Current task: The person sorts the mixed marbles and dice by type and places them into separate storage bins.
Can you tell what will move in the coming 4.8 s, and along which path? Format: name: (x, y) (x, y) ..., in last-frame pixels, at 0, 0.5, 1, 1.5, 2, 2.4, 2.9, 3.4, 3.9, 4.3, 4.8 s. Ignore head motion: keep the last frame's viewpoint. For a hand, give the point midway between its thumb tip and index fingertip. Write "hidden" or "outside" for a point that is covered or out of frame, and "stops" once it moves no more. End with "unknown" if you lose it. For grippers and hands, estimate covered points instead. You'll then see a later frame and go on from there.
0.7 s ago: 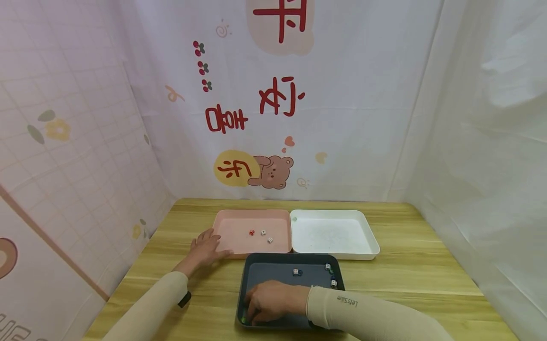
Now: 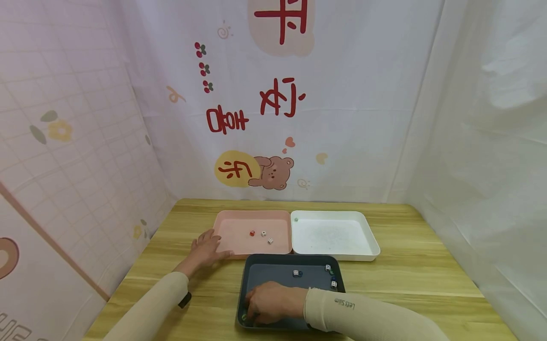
blue marble: hidden hidden hidden (318, 232) (326, 231) (298, 246) stops
right hand: (251, 329) (258, 314) (278, 265) (316, 234) (329, 232) (328, 230) (325, 231) (314, 232) (299, 240) (286, 248) (268, 275)

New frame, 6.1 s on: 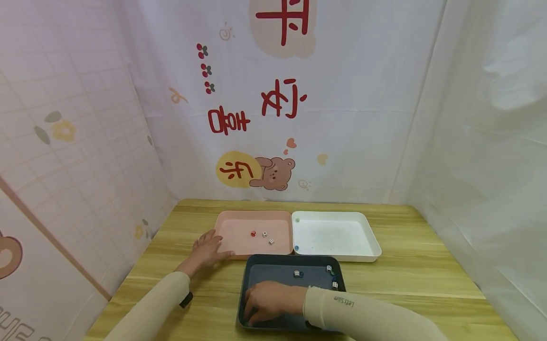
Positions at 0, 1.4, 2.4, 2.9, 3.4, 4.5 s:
yellow-green marble: (247, 323) hidden (296, 247) (320, 229) (313, 231) (313, 231)
right hand: (247, 327) (250, 322) (293, 249) (318, 231) (328, 225) (312, 236)

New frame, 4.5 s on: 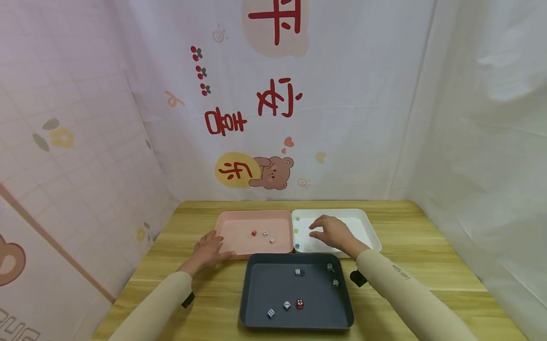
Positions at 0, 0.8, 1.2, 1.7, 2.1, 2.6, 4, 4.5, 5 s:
large red die: (300, 304) (300, 304) (300, 304) (300, 304) (299, 304) (299, 303) (293, 256) (289, 243) (283, 236)
right hand: (312, 234) (295, 263) (295, 283) (295, 303) (295, 308) (296, 307) (293, 261) (289, 248) (282, 241)

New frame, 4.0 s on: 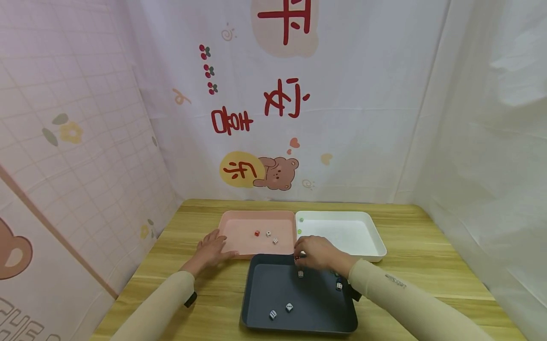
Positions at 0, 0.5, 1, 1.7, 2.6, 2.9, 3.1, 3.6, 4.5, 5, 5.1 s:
large red die: (297, 258) (293, 245) (287, 237) (280, 231) (273, 248) stops
right hand: (296, 263) (292, 250) (286, 242) (278, 238) (280, 237) (280, 240) (278, 242) (276, 258) (294, 273) (311, 279) (315, 281)

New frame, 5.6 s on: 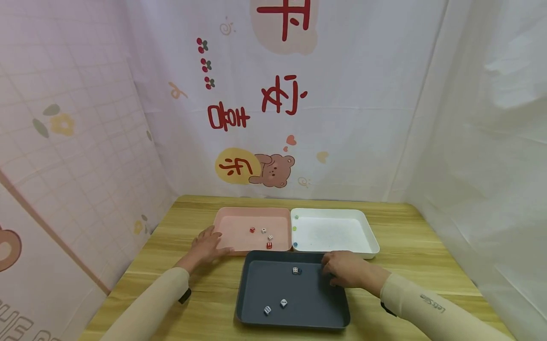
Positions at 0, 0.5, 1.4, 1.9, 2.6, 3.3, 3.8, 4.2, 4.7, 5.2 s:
white die: hidden hidden hidden (313, 273) (296, 243) hidden hidden hidden hidden hidden
right hand: (329, 282) (332, 283) (329, 280) (316, 275) (297, 249) (283, 240) (293, 239) (303, 240) (326, 239) (351, 240)

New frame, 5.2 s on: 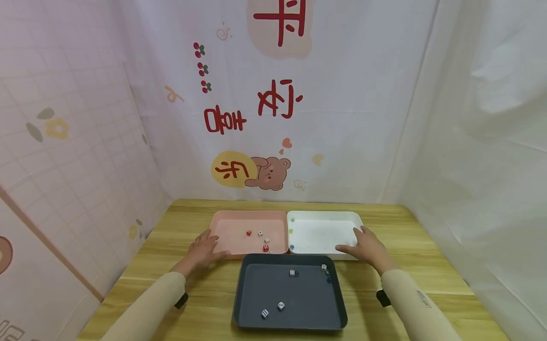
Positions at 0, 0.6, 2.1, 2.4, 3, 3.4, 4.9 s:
white die: (264, 314) (264, 314) (264, 314) (264, 314) (264, 314) (265, 313) (260, 264)
left hand: (223, 246) (224, 246) (267, 286) (270, 302) (269, 320) (269, 322) (261, 268)
right hand: (347, 241) (340, 254) unknown

